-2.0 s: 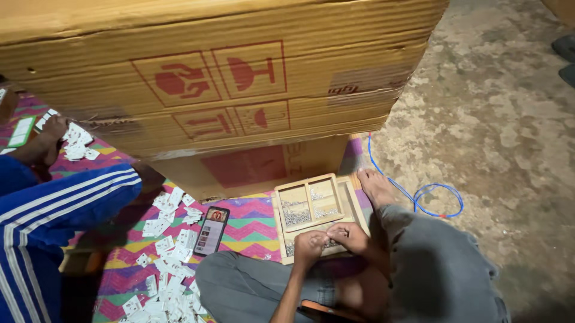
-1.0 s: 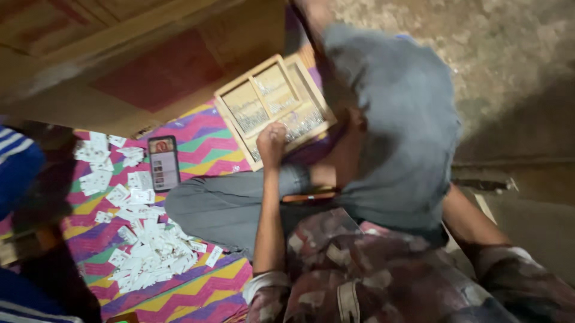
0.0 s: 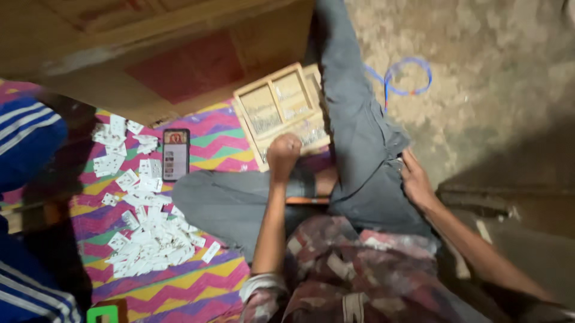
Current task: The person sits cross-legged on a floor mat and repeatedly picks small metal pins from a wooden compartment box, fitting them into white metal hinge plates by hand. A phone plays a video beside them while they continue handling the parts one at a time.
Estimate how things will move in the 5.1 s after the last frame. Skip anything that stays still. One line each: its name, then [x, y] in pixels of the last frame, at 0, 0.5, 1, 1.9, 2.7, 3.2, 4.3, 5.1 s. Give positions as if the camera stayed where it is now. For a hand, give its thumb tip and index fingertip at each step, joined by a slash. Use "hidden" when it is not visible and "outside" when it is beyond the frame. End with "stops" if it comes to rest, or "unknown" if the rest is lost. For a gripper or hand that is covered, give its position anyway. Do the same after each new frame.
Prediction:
orange smartphone: [307, 201] [307, 201] [307, 201] [318, 205] [213, 138] [226, 140] stops
black handheld device: hidden hidden hidden [392, 161] [373, 161] [360, 155] [290, 176] [314, 160]
left hand: [295, 140]/[295, 142] [296, 140]/[291, 145] [300, 154]/[296, 155] [301, 205]/[305, 203] [204, 139]/[205, 136] [198, 141]/[196, 135] [293, 184]/[283, 167] unknown
right hand: [401, 164]/[398, 145] [387, 126]/[380, 122] [401, 147]/[400, 144] [414, 168]/[411, 155] [394, 167]/[391, 152] [378, 158]/[374, 149] [300, 182]/[288, 166] [325, 156]/[320, 148]

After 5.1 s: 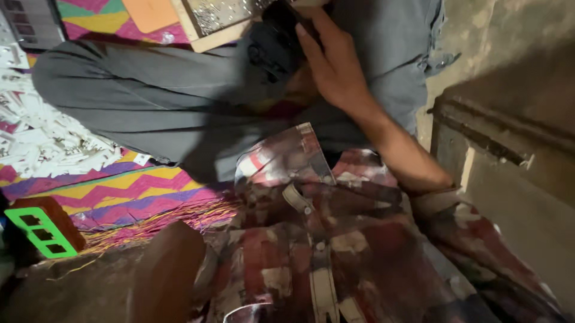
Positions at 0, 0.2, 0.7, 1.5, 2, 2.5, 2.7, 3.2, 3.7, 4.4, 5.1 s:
black handheld device: [280, 32] [280, 39] [270, 49] [260, 48] [483, 30] [426, 62] hidden hidden hidden hidden hidden
right hand: [300, 28]/[293, 9] [303, 30]/[297, 11] [297, 35]/[291, 20] [273, 58]/[267, 13] [464, 31]/[496, 3] [418, 65]/[417, 47] outside [414, 62]/[412, 41] [416, 11]/[417, 17] [399, 12]/outside [401, 23]/[399, 19]

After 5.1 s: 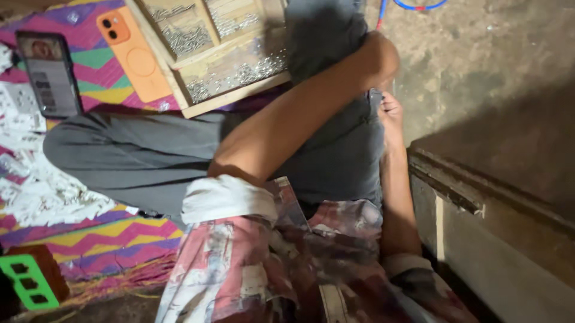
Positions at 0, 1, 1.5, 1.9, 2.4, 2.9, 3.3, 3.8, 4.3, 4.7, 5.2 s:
left hand: [387, 81]/[384, 69] [391, 99]/[362, 79] [394, 98]/[369, 85] [399, 97]/[371, 78] [386, 98]/[378, 78] [210, 91]/[205, 88] [219, 68]/[215, 69] [240, 66]/[235, 57] [249, 76]/[246, 64] [256, 83]/[255, 74] [252, 81]/[252, 71]
right hand: [370, 98]/[367, 95] [363, 99]/[360, 97] [364, 99]/[364, 86] [363, 77]/[356, 69] [391, 53]/[387, 43] [329, 88]/[322, 82] [262, 71]/[248, 69] [262, 61]/[262, 58] [257, 66]/[255, 65] [265, 75]/[258, 63] [264, 76]/[254, 60]

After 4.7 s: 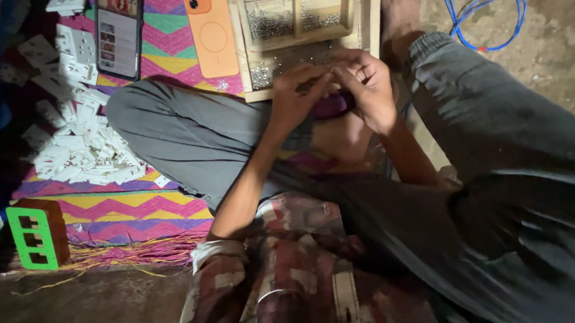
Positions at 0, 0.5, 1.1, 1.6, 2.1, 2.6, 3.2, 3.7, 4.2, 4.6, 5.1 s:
left hand: [327, 77]/[329, 68] [324, 75]/[327, 65] [324, 74]/[326, 67] [325, 73]/[327, 66] [326, 74]/[328, 66] [325, 75]/[327, 67] [325, 75]/[327, 67] [319, 73]/[321, 78] [317, 70]/[322, 82] [301, 58]/[305, 81] [271, 40]/[286, 48]
right hand: [340, 72]/[334, 58] [340, 72]/[333, 54] [338, 74]/[332, 53] [336, 71]/[331, 52] [337, 72]/[330, 54] [337, 72]/[329, 56] [338, 71]/[328, 53] [330, 77]/[329, 71] [330, 78]/[330, 72] [330, 77]/[333, 69] [341, 27]/[341, 7]

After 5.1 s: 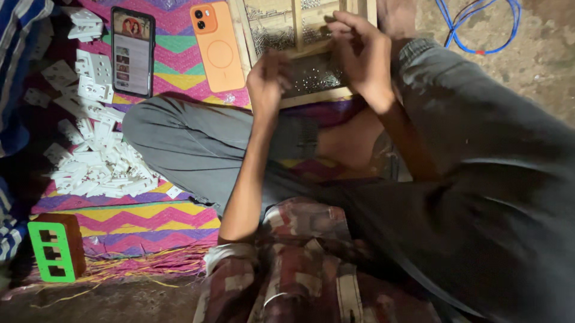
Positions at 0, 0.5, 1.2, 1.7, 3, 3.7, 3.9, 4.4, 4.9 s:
left hand: [272, 53]/[286, 60] [286, 61]/[289, 65] [306, 68]/[304, 71] [307, 68]/[303, 71] [313, 75]/[312, 73] [311, 75]/[311, 71] [309, 76]/[310, 72] [308, 75]/[309, 72] [308, 69]/[308, 74]
right hand: [337, 38]/[336, 19] [332, 78]/[324, 75] [329, 70]/[328, 63] [327, 74]/[323, 73] [325, 76]/[322, 71] [322, 74]/[315, 65] [321, 77]/[316, 67] [323, 74]/[316, 65] [319, 79]/[319, 71]

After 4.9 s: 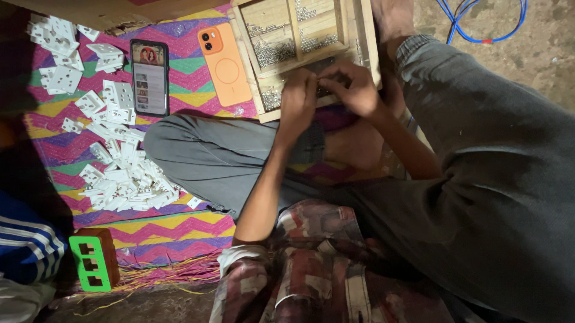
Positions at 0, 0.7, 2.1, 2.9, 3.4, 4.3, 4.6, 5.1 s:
left hand: [312, 75]/[313, 80] [299, 71]/[305, 84] [300, 299]/[287, 276] [323, 282]/[294, 264] [317, 77]/[318, 63] [315, 69]/[314, 68] [312, 70]/[309, 68] [316, 73]/[318, 79]
right hand: [324, 83]/[324, 76] [324, 82]/[325, 76] [321, 98]/[325, 93] [336, 82]/[337, 79] [336, 69]/[333, 67] outside [342, 36]/[339, 31] [330, 82]/[327, 77]

